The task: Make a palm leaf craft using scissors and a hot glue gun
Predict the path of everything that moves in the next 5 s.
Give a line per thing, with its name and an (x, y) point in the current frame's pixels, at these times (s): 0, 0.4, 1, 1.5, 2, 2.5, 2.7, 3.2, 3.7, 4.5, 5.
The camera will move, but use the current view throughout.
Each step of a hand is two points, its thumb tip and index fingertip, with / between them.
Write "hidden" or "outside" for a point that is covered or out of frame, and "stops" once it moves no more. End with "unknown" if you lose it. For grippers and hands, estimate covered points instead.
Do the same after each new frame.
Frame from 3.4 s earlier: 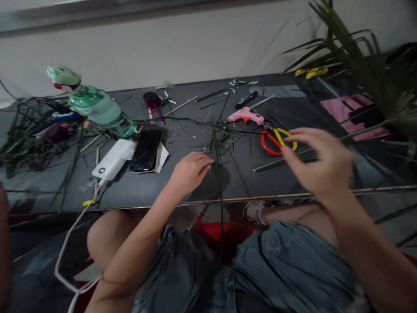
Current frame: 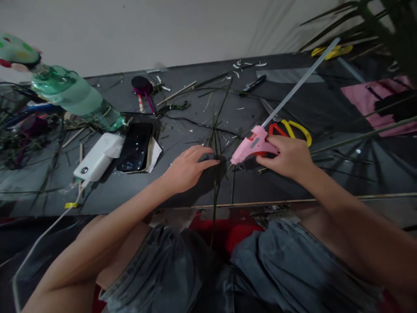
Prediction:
pink hot glue gun: (254, 145) (250, 154) (248, 155) (249, 155) (249, 155) (262, 150) (283, 76) (265, 93) stops
long split palm leaf strip: (216, 152) (216, 152) (216, 152) (216, 152) (216, 152) (216, 152) (216, 152) (216, 152) (216, 152) (220, 158) (222, 161)
left hand: (201, 166)/(219, 163) (203, 172)/(223, 170) (208, 171)/(223, 169) (209, 172)/(223, 169) (210, 172)/(222, 169) (208, 171)/(223, 168) (205, 170)/(223, 168) (206, 171)/(223, 168) (205, 170)/(223, 168) (206, 174)/(223, 170) (208, 174)/(223, 169)
right hand: (257, 154)/(261, 146) (256, 160)/(256, 152) (253, 160)/(254, 154) (254, 159)/(256, 154) (254, 158)/(255, 153) (260, 148)/(269, 142) (270, 98)/(287, 95) (245, 128)/(241, 126) (242, 195)/(239, 197) (228, 191)/(232, 191) (229, 185)/(230, 172)

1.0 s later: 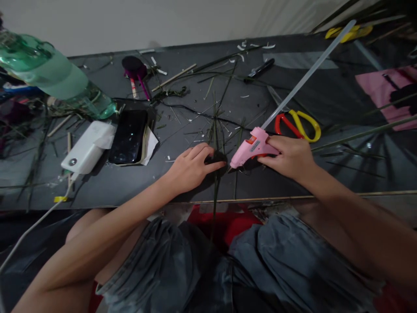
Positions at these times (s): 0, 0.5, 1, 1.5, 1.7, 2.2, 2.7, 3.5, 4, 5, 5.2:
pink hot glue gun: (253, 148) (254, 147) (253, 148) (269, 142) (298, 56) (275, 77) stops
long split palm leaf strip: (216, 146) (216, 146) (216, 146) (216, 146) (216, 146) (216, 146) (216, 146) (222, 151) (223, 155) (222, 164) (225, 166)
left hand: (208, 165)/(224, 163) (209, 165)/(224, 163) (210, 165)/(224, 163) (208, 165)/(225, 162) (205, 164)/(224, 161) (206, 164)/(225, 162) (205, 164)/(224, 162) (206, 167)/(225, 163) (208, 168)/(224, 163) (218, 164)/(219, 166) (223, 166)/(224, 168)
right hand: (258, 154)/(259, 147) (259, 153)/(260, 147) (258, 152)/(260, 146) (267, 140)/(277, 133) (280, 83)/(299, 79) (251, 117)/(246, 115) (245, 191)/(241, 192) (231, 187)/(235, 187) (231, 180)/(232, 166) (222, 176)/(226, 150) (227, 176)/(228, 151)

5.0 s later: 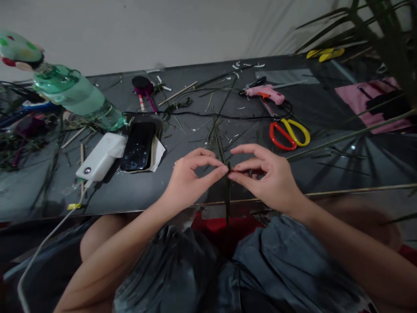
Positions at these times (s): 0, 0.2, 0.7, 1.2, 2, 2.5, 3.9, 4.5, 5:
long split palm leaf strip: (226, 167) (229, 168) (236, 167) (237, 169) (239, 168) (238, 168) (230, 174) (229, 175) (228, 168)
left hand: (223, 166)/(224, 168) (228, 168)/(229, 169) (232, 164)/(233, 168) (233, 167)/(236, 171) (235, 166)/(235, 168) (234, 164)/(234, 166) (237, 218)/(236, 226) (229, 169)/(231, 172) (221, 174)/(228, 170)
right hand: (227, 176)/(230, 155) (231, 176)/(231, 155) (243, 164)/(242, 167) (241, 169)/(240, 173) (247, 166)/(244, 170) (247, 166)/(244, 171) (289, 101)/(286, 97) (232, 178)/(230, 180) (235, 180)/(236, 186)

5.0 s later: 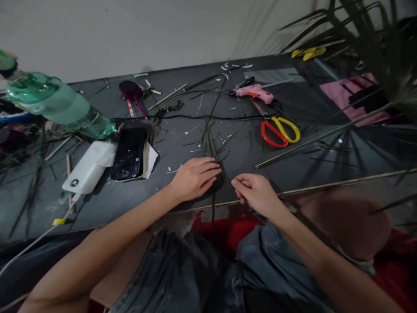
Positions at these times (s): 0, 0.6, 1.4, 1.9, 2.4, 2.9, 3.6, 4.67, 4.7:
long split palm leaf strip: (223, 170) (222, 173) (222, 176) (223, 176) (222, 173) (210, 153) (217, 150) outside outside
left hand: (216, 176)/(222, 171) (216, 183)/(223, 174) (217, 189)/(224, 179) (218, 189)/(224, 180) (219, 191)/(224, 181) (220, 190)/(225, 181) (181, 145)/(180, 143) (139, 6)/(141, 9) outside
right hand: (231, 181)/(231, 187) (227, 185)/(227, 191) (227, 185)/(227, 190) (228, 188)/(231, 197) (232, 189)/(244, 199) (219, 115)/(212, 114) (210, 123)/(210, 127) (226, 112)/(221, 107) (226, 110)/(221, 105)

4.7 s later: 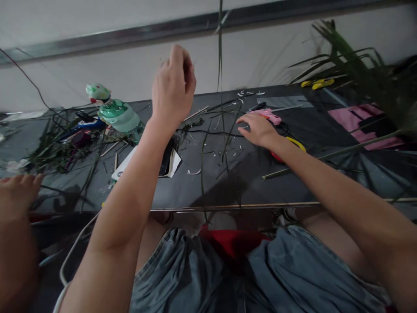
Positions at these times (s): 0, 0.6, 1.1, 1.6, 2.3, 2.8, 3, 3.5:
long split palm leaf strip: (220, 39) (227, 114) (227, 144) (236, 132) (236, 138) (227, 142) (224, 147) (228, 154)
left hand: (193, 67)/(193, 68) (206, 118)/(211, 120) (215, 109)/(216, 118) (253, 195)/(258, 182) (228, 153)/(230, 152) (228, 149)/(230, 149) (224, 150)/(226, 152) (228, 159)/(231, 160)
right hand: (239, 129)/(235, 124) (223, 115)/(208, 100) (236, 134)/(237, 133) (243, 108)/(250, 115) (232, 139)/(232, 139) (222, 145)/(221, 145) (234, 120)/(234, 113) (201, 141)/(209, 145)

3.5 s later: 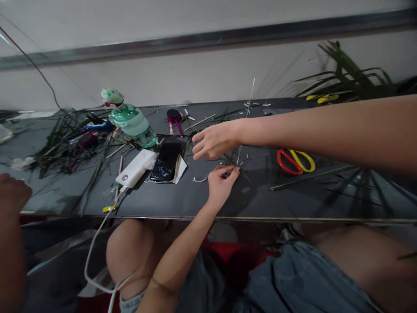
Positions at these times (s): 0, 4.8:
long split palm leaf strip: (237, 163) (252, 183)
left hand: (238, 168)/(240, 170) (254, 187)/(251, 193)

